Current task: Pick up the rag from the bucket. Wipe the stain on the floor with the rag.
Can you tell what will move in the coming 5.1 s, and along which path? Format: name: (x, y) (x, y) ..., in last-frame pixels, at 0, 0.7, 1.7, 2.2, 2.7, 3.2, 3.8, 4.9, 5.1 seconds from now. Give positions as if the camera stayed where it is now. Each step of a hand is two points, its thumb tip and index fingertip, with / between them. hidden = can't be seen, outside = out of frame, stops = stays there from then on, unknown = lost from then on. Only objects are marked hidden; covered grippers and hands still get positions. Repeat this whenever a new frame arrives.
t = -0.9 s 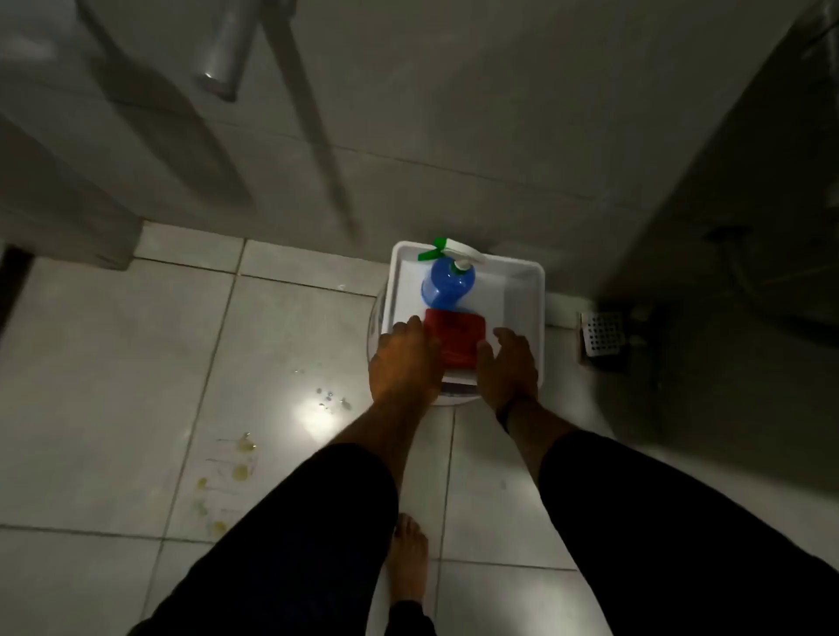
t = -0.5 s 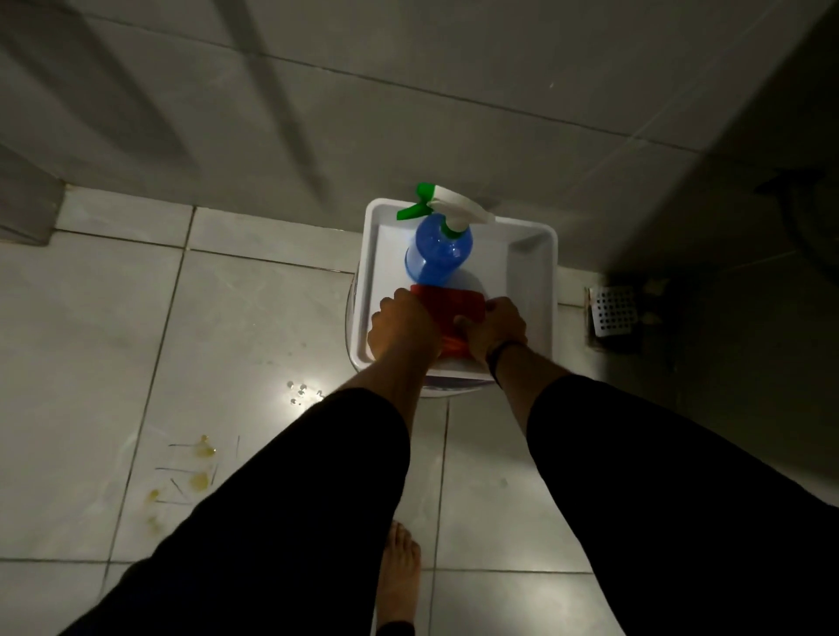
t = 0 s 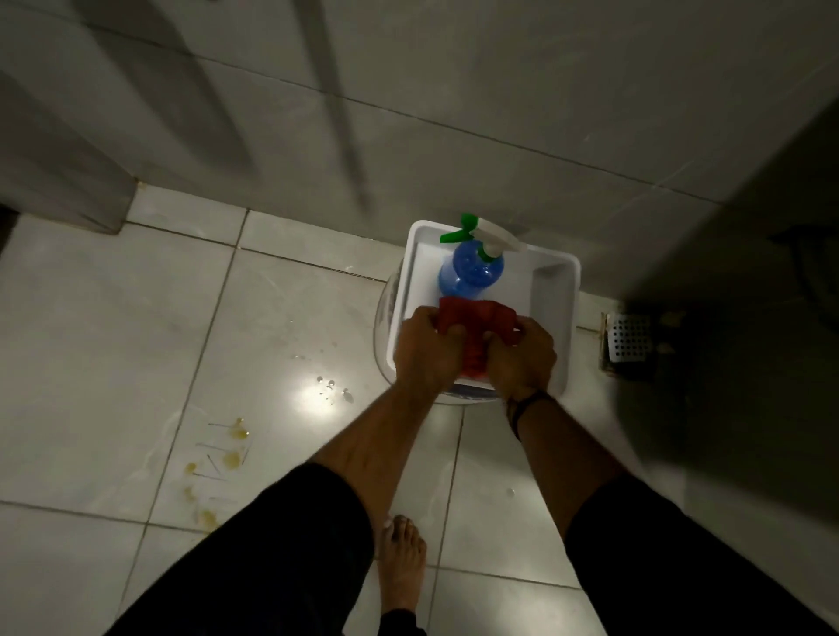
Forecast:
red rag: (477, 334) (236, 509) (164, 449) (241, 541) (241, 534) (224, 506) (263, 533) (193, 474) (259, 461)
left hand: (451, 327)/(443, 319) (181, 523)/(169, 496) (181, 563)/(139, 567) stops
right hand: (490, 337)/(500, 322) (228, 496)/(224, 479) (166, 467)/(140, 439) (252, 553)/(213, 539) (257, 556)/(218, 543) (242, 531)/(210, 505) (279, 558)/(245, 534) (198, 497)/(168, 475) (261, 485)/(243, 454)

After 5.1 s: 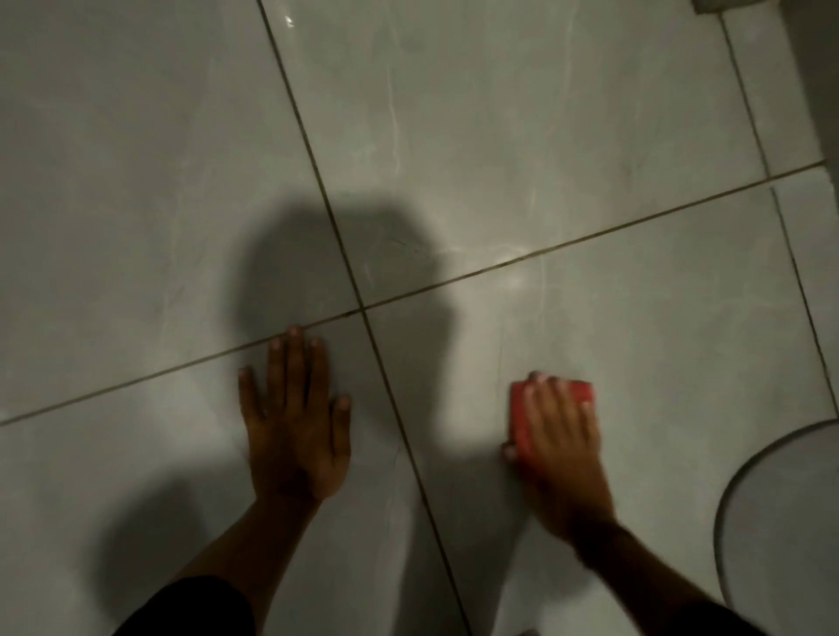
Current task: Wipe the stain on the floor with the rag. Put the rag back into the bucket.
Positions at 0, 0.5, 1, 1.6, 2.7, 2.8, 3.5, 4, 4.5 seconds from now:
red rag: (552, 422) (343, 272) (415, 313) (436, 332) (420, 322) (405, 428) outside outside outside
left hand: (335, 397)/(303, 342) (334, 394)/(303, 341) (335, 394)/(303, 340) (335, 395)/(301, 338) (334, 397)/(303, 340) (337, 399)/(306, 340) outside outside outside
right hand: (503, 438)/(522, 379) (341, 284)/(327, 234) (385, 336)/(390, 277) (403, 350)/(412, 299) (390, 372)/(392, 313) (373, 463)/(366, 400) outside outside outside

